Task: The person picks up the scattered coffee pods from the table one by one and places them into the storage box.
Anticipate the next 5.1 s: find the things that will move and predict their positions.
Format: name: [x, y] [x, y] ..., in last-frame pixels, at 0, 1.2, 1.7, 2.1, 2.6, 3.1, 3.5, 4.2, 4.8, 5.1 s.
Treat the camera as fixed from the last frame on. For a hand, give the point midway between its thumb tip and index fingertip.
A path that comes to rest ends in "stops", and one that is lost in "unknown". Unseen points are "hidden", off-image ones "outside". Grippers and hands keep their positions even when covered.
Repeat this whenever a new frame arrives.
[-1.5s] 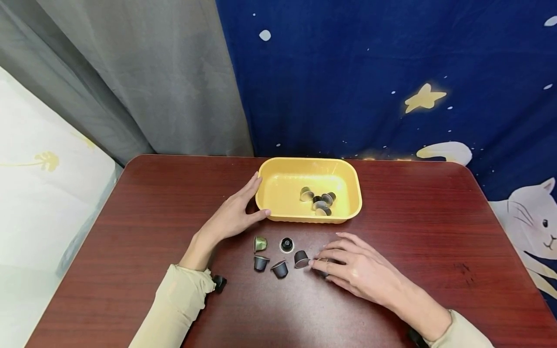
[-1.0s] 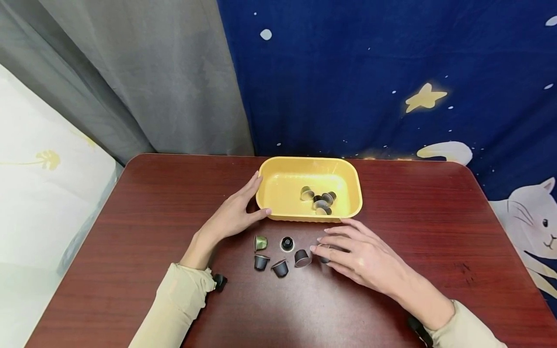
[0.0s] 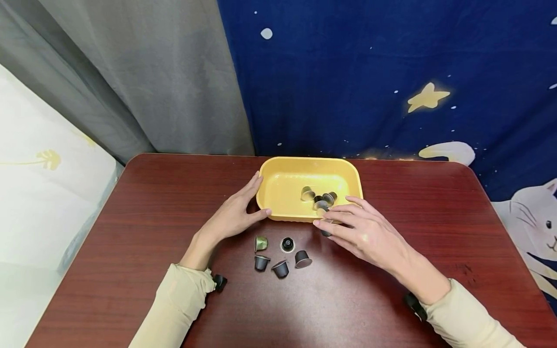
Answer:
black coffee pod: [326, 231] [321, 210] [315, 205] [313, 202] [309, 200] [310, 200] [304, 204] stops
right hand: [318, 231] [315, 211] [309, 207] [306, 204] [302, 202] [302, 202] [302, 202] [309, 195] [324, 196] [330, 196]

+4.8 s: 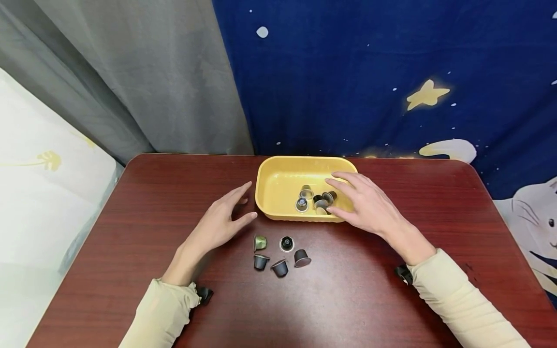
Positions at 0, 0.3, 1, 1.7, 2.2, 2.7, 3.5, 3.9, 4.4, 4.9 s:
green coffee pod: [260, 243] [260, 243] [260, 243] [260, 243] [260, 241] [260, 242] [254, 242] [254, 243] [254, 236] [255, 230]
left hand: [249, 198] [245, 203] [242, 221] [253, 233] [258, 241] [255, 243] [251, 245] [251, 245] [252, 237] [254, 230]
right hand: [322, 196] [329, 196] [342, 198] [347, 197] stops

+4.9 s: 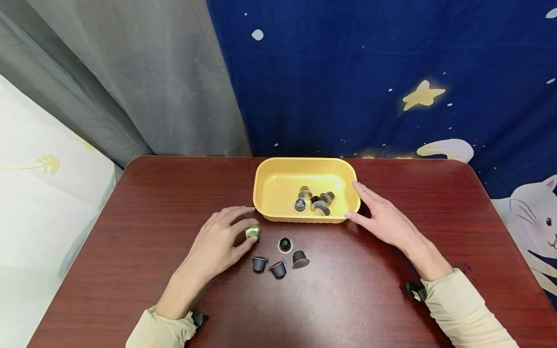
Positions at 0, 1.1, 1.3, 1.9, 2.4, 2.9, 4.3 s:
green coffee pod: [252, 231] [259, 219] [261, 216] [267, 206] [273, 202] [279, 200] [285, 197]
left hand: [251, 232] [259, 220] [260, 216] [265, 208] [271, 202] [276, 200] [283, 197]

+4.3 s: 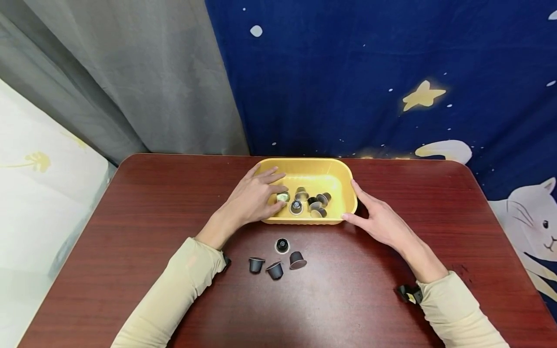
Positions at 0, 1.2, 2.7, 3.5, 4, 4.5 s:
left hand: [281, 197] [281, 194] [274, 213] [267, 230] [261, 243] [260, 256]

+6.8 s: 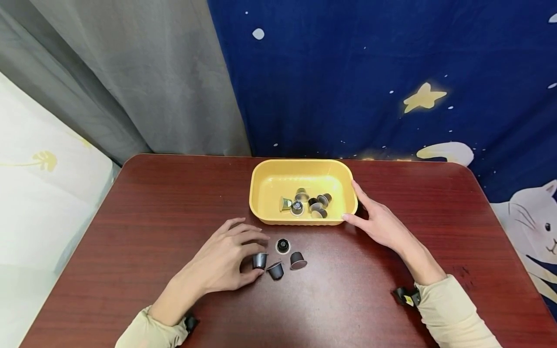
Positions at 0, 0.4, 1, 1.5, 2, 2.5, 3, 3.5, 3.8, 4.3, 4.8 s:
black coffee pod: [259, 260] [261, 255] [264, 240] [264, 222] [266, 212] [268, 205] [271, 201] [273, 194] [274, 193] [276, 189] [277, 187]
left hand: [258, 263] [261, 256] [264, 242] [264, 224] [265, 214] [266, 206] [269, 203] [272, 198] [272, 196] [274, 192] [276, 191]

